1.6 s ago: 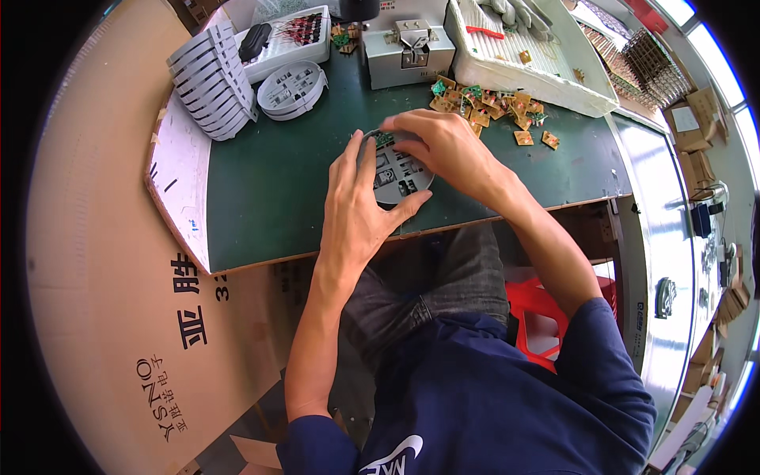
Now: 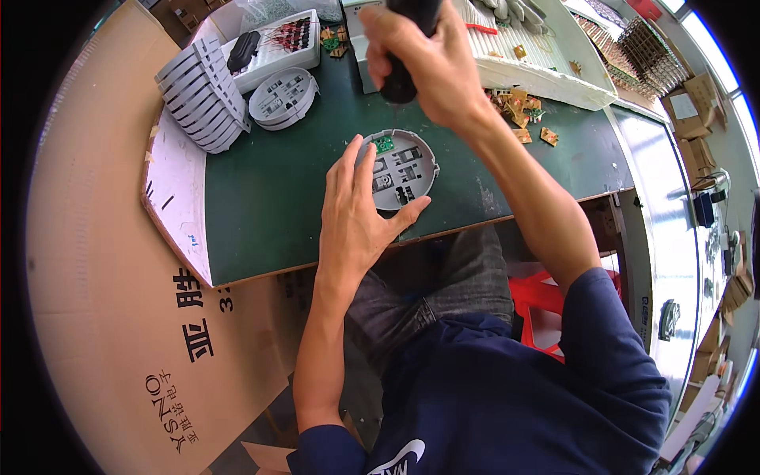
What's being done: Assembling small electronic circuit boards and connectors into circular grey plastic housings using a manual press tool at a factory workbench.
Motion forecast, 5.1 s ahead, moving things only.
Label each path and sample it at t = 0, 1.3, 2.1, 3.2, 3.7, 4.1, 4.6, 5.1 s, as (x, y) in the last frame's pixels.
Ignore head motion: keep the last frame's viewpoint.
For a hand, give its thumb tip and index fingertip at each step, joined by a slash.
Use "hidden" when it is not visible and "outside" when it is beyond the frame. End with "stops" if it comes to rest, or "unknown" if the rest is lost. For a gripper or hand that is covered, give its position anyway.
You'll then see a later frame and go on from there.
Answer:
round grey plastic housing: (397, 170) (398, 168) (505, 180) hidden hidden hidden hidden hidden
round grey plastic housing: (283, 95) (283, 95) (301, 137) (316, 212) outside hidden hidden hidden
round grey plastic housing: hidden hidden (290, 100) (290, 100) (290, 100) (290, 100) (295, 96) (295, 180)
black electric screwdriver: (406, 42) (385, 37) outside stops
left hand: (422, 200)/(369, 146) (377, 160)/(332, 111) (266, 138)/(303, 106) (258, 222)/(328, 175) outside/(278, 471) (277, 440)/(284, 410) (323, 105)/(272, 85) (235, 186)/(303, 138)
right hand: (364, 10)/(380, 18) (340, 27)/(349, 20) (524, 199)/(528, 173) (458, 145)/(452, 127) (483, 132)/(478, 107) (489, 129)/(480, 113) (471, 147)/(463, 129) (476, 145)/(468, 116)

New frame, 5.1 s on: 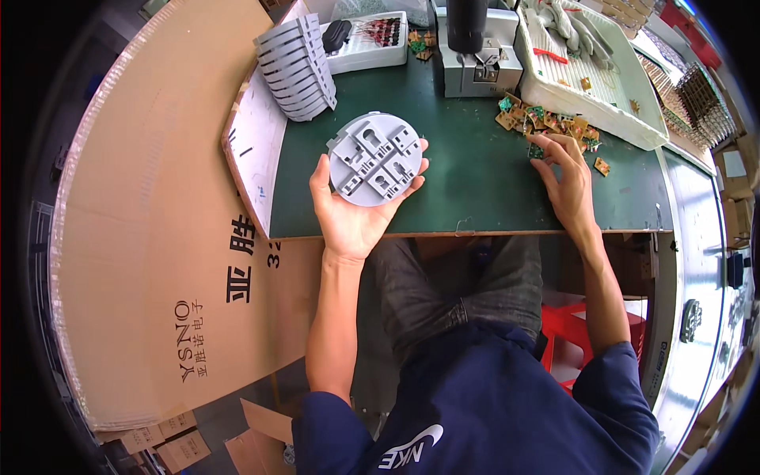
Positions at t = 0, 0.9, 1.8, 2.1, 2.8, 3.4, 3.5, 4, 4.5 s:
round grey plastic housing: (374, 159) (451, 153) stops
small green and tan circuit board: (536, 151) (517, 158) (492, 178) (481, 177) (493, 176) (479, 158) (474, 132) (454, 131) (449, 133)
left hand: (322, 150)/(388, 124) (476, 179)/(451, 131) (471, 183)/(471, 170) (464, 179)/(461, 168) (463, 186)/(461, 168) (469, 186)/(450, 153) (475, 189)/(431, 133) (482, 180)/(439, 126) (482, 183)/(440, 132)
right hand: (536, 163)/(533, 135) (508, 177)/(507, 148) (490, 194)/(484, 165) (479, 194)/(473, 166) (491, 193)/(481, 162) (481, 177)/(474, 150) (478, 152)/(474, 126) (460, 137)/(452, 117) (467, 137)/(461, 126)

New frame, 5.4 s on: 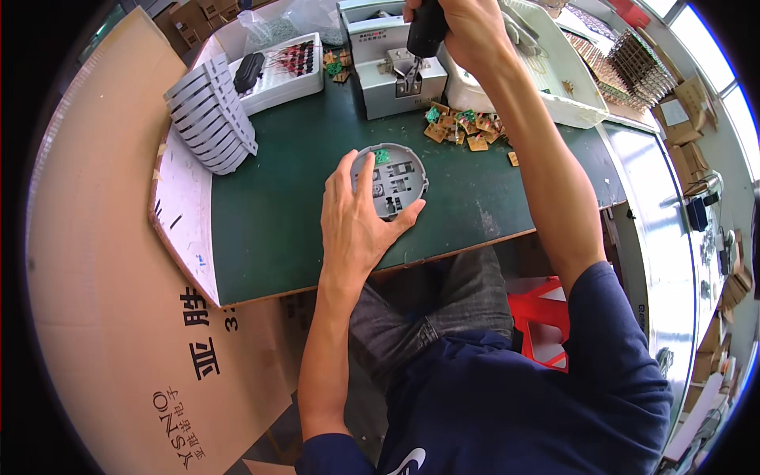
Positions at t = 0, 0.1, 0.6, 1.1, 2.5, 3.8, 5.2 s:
round grey plastic housing: (389, 180) (389, 182) (390, 181) (391, 176) (377, 226) (366, 222) (379, 216)
black electric screwdriver: (429, 24) (426, 20) (419, 41) (444, 53) (326, 62) stops
small green and tan circuit board: (381, 156) (381, 156) (381, 156) (381, 156) (376, 197) (418, 207) (374, 183)
left hand: (419, 203)/(366, 159) (419, 204)/(367, 158) (419, 202)/(367, 158) (417, 196)/(366, 155) (393, 264)/(337, 168) (404, 217)/(401, 200) (419, 237)/(356, 185)
right hand: outside outside outside (411, 4)/outside (392, 199)/(360, 191) (426, 231)/(409, 187) (389, 192)/(371, 170)

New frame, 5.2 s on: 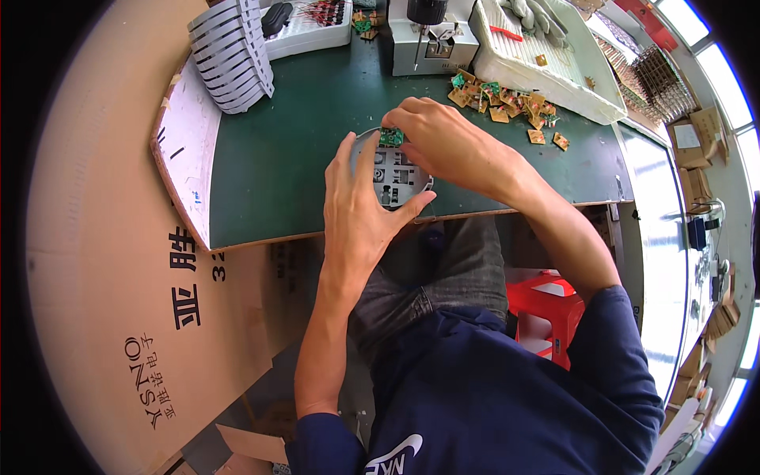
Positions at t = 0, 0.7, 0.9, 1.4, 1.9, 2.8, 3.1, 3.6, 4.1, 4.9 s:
round grey plastic housing: (393, 169) (394, 168) (393, 167) (392, 169) (391, 167) (393, 166) (391, 166) (394, 162) (516, 157) hidden
round grey plastic housing: hidden hidden hidden hidden hidden hidden hidden (233, 9) (233, 1) (346, 120)
black electric screwdriver: (426, 11) (426, 11) (426, 11) outside (424, 40) (393, 50) (400, 25) outside stops
left hand: (430, 196)/(373, 135) (426, 194)/(376, 143) (424, 192)/(378, 143) (424, 195)/(380, 144) (422, 192)/(377, 141) (420, 189)/(380, 138) (424, 194)/(374, 139) outside/(232, 15) (260, 24)/outside (378, 165)/(334, 70)
right hand: (405, 148)/(389, 124) (426, 155)/(400, 131) (432, 157)/(402, 132) outside outside (346, 40)/(363, 32) (353, 20)/outside (404, 170)/(411, 86) (531, 179)/(539, 157) (571, 143)/(565, 116)

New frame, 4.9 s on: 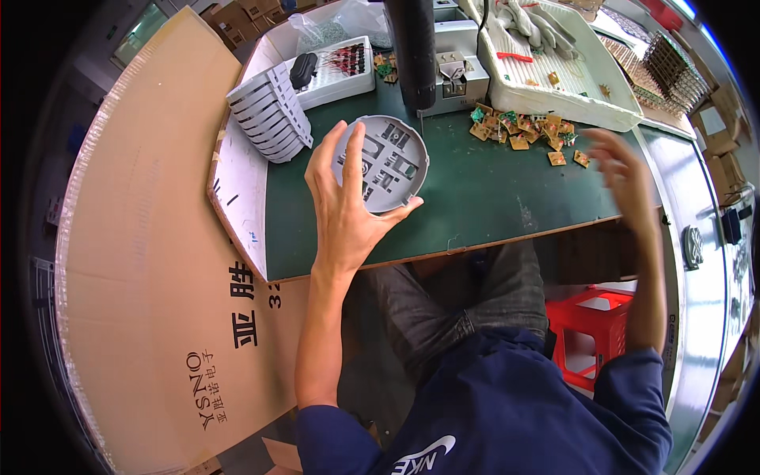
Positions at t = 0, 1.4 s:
round grey plastic housing: (381, 164) (368, 184)
left hand: (414, 200)/(364, 123) (303, 181)/(378, 157)
right hand: (595, 158)/(586, 130) (509, 183)/(501, 150)

